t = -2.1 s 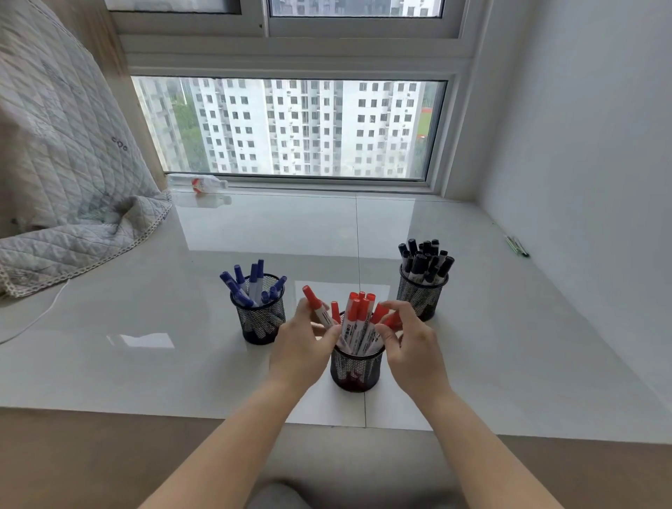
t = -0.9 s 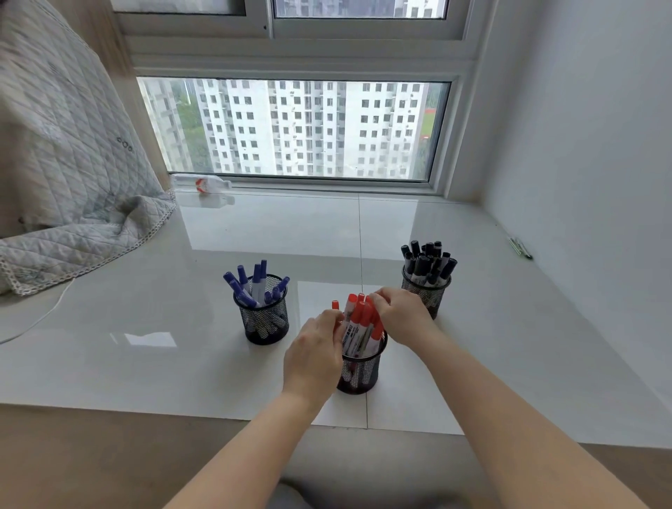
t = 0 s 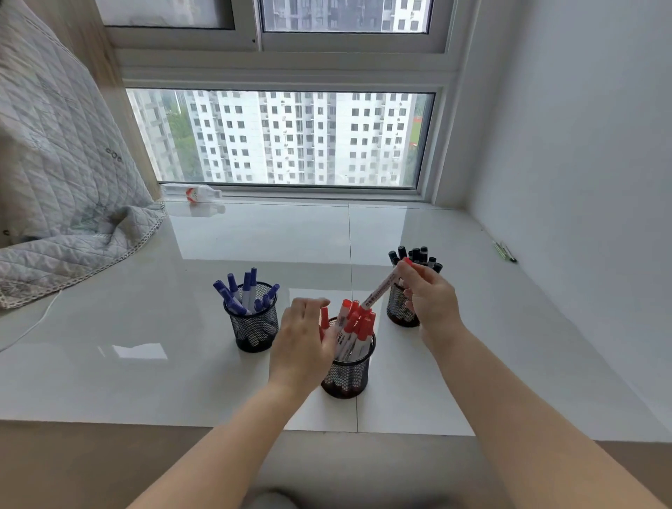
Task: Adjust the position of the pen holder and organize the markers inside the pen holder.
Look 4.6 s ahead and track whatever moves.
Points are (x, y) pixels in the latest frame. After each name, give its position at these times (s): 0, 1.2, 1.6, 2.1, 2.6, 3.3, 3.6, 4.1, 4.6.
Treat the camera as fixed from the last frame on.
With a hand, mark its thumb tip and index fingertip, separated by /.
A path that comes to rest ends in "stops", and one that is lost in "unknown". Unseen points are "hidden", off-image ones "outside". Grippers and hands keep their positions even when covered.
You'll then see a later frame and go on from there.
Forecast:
black mesh pen holder with red markers: (346, 370) (346, 370) (346, 370) (346, 370) (346, 370) (346, 370) (346, 370) (349, 358) (343, 357)
red-capped white marker: (382, 288) (427, 283) (413, 278) (388, 288) (371, 316) (361, 328) (358, 332) hidden hidden
red-capped white marker: hidden (338, 297) (318, 262) (288, 265) (291, 286) (310, 298) (320, 308) (334, 326) (327, 338)
left hand: (334, 322)/(326, 300) (341, 271)/(337, 270) (294, 281)/(292, 280) (304, 288)/(309, 279) (309, 289)/(318, 299) (334, 314)/(285, 250) (324, 298)/(299, 271) (333, 307)/(326, 300) (347, 346)/(312, 302)
right hand: (398, 262)/(398, 265) (393, 299)/(392, 284) (391, 286)/(378, 288) (372, 288)/(372, 288) (365, 314)/(370, 301) (361, 321)/(359, 303) (361, 323)/(357, 312) (337, 368)/(362, 309) (341, 372)/(361, 320)

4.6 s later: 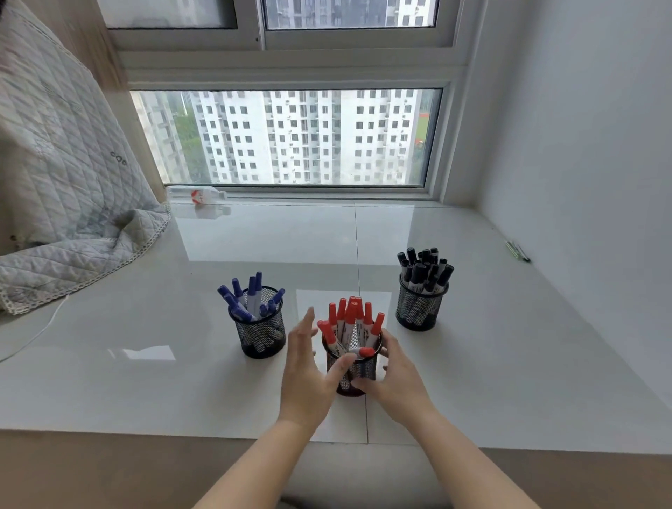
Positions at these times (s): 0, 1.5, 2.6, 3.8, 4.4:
black mesh pen holder with red markers: (352, 366) (328, 315) (337, 320) stops
black mesh pen holder with black markers: (420, 304) (404, 326) (397, 386) stops
black-capped white marker: hidden hidden hidden (347, 307) (312, 309)
black-capped white marker: hidden hidden hidden (440, 282) (463, 260)
left hand: (355, 354)/(318, 308) (338, 335)/(304, 315) (367, 346)/(375, 326) (331, 275)/(330, 285) (340, 317)/(337, 303)
right hand: (349, 380)/(369, 326) (384, 340)/(416, 329) (436, 324)/(430, 331) (473, 237)/(468, 260) (437, 281)/(441, 272)

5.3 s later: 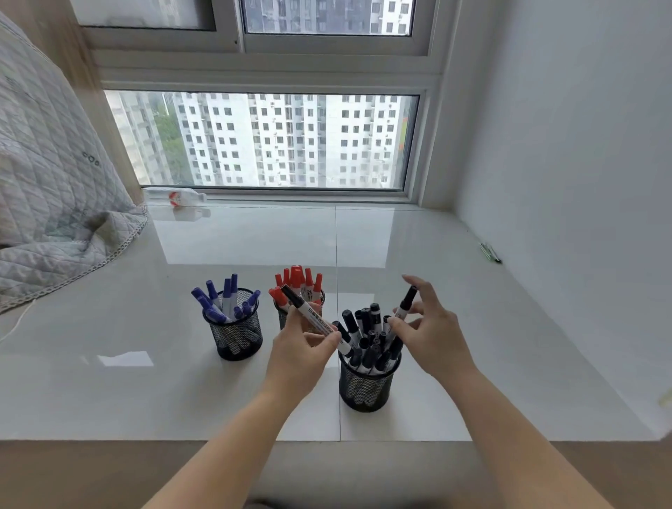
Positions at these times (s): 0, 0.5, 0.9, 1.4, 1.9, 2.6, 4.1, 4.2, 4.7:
black-capped white marker: (315, 319) (318, 320) (323, 329) (335, 333) (346, 332) hidden hidden hidden hidden
black-capped white marker: (398, 318) (398, 331) (389, 350) (390, 352) (387, 352) hidden hidden hidden hidden
black-capped white marker: hidden hidden hidden hidden hidden hidden (416, 252) (426, 251) (426, 275)
left hand: (339, 330)/(326, 309) (339, 336)/(301, 268) (320, 312)/(327, 316) (339, 326)/(329, 295) (345, 314)/(344, 292) (347, 347)/(357, 343) (273, 291)/(270, 294) (268, 299)/(269, 300) (325, 308)/(334, 295)
right hand: (390, 318)/(398, 281) (399, 312)/(396, 312) (401, 325)/(382, 329) (404, 319)/(393, 339) (387, 335)/(382, 338) (391, 336)/(382, 337) (449, 258)/(444, 261) (441, 265)/(436, 267) (400, 287)/(401, 283)

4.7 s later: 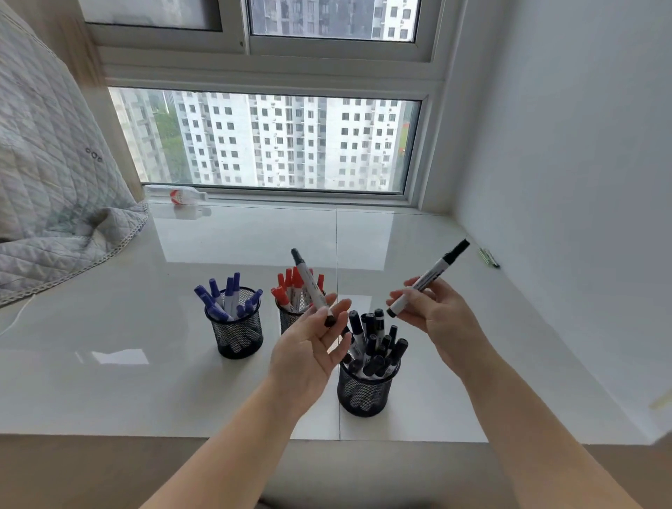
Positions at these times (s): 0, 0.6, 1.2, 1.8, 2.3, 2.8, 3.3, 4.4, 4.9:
black-capped white marker: (312, 285) (301, 293) (308, 309) (319, 313) (322, 321) (344, 338) hidden hidden hidden
black-capped white marker: (428, 278) (402, 312) (401, 317) (391, 353) hidden hidden hidden hidden hidden
black-capped white marker: hidden hidden hidden hidden hidden hidden hidden (366, 309) (420, 255)
left hand: (328, 309)/(338, 295) (327, 307)/(336, 312) (335, 320)/(313, 307) (327, 310)/(329, 311) (320, 307)/(301, 282) (340, 321)/(338, 318) (373, 392)/(336, 330) (386, 385)/(356, 337) (384, 387)/(355, 340)
right hand: (403, 289)/(404, 285) (395, 310)/(403, 307) (397, 312)/(404, 277) (389, 332)/(381, 328) (368, 361)/(382, 326) (344, 382)/(387, 318) (377, 378)/(399, 319) (358, 287)/(362, 287) (420, 280)/(420, 276)

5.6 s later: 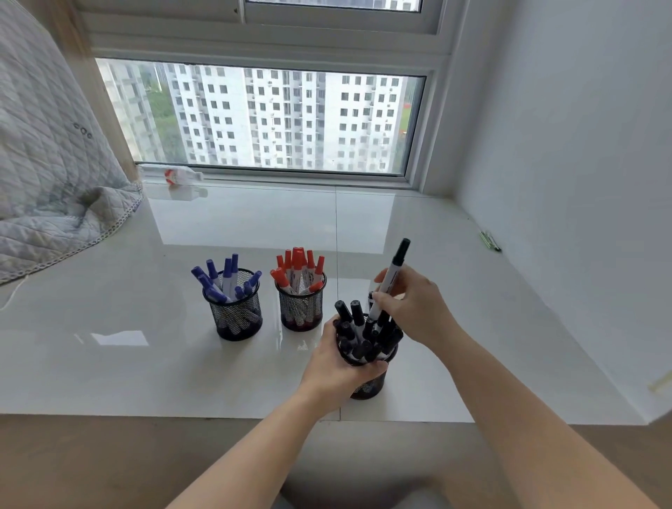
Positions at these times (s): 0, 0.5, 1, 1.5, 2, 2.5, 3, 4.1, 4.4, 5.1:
black mesh pen holder with black markers: (366, 367) (366, 368) (363, 369) (363, 369) (363, 369) (363, 369) (363, 365) (358, 363) (357, 363) (374, 324)
black-capped white marker: (388, 280) (385, 287) (389, 303) (385, 316) (378, 331) hidden hidden hidden hidden hidden
black-capped white marker: (373, 305) (373, 305) (373, 305) (359, 284) (301, 242) (317, 245) (348, 269) (366, 303) (364, 320) hidden
left hand: (385, 366)/(357, 321) (386, 366)/(357, 322) (375, 290)/(387, 277) (357, 252)/(357, 251) (300, 253)/(306, 256) (324, 244)/(336, 254) (363, 271)/(350, 268) (369, 282)/(371, 270) (368, 296)/(375, 292) (318, 362)/(307, 335)
right hand: (375, 292)/(375, 281) (383, 285)/(391, 247) (392, 292)/(393, 269) (390, 297)/(388, 283) (381, 307)/(370, 315) (372, 347)/(384, 295) (347, 376)/(378, 317) (341, 362)/(375, 320) (341, 361)/(376, 320) (356, 319)/(391, 292)

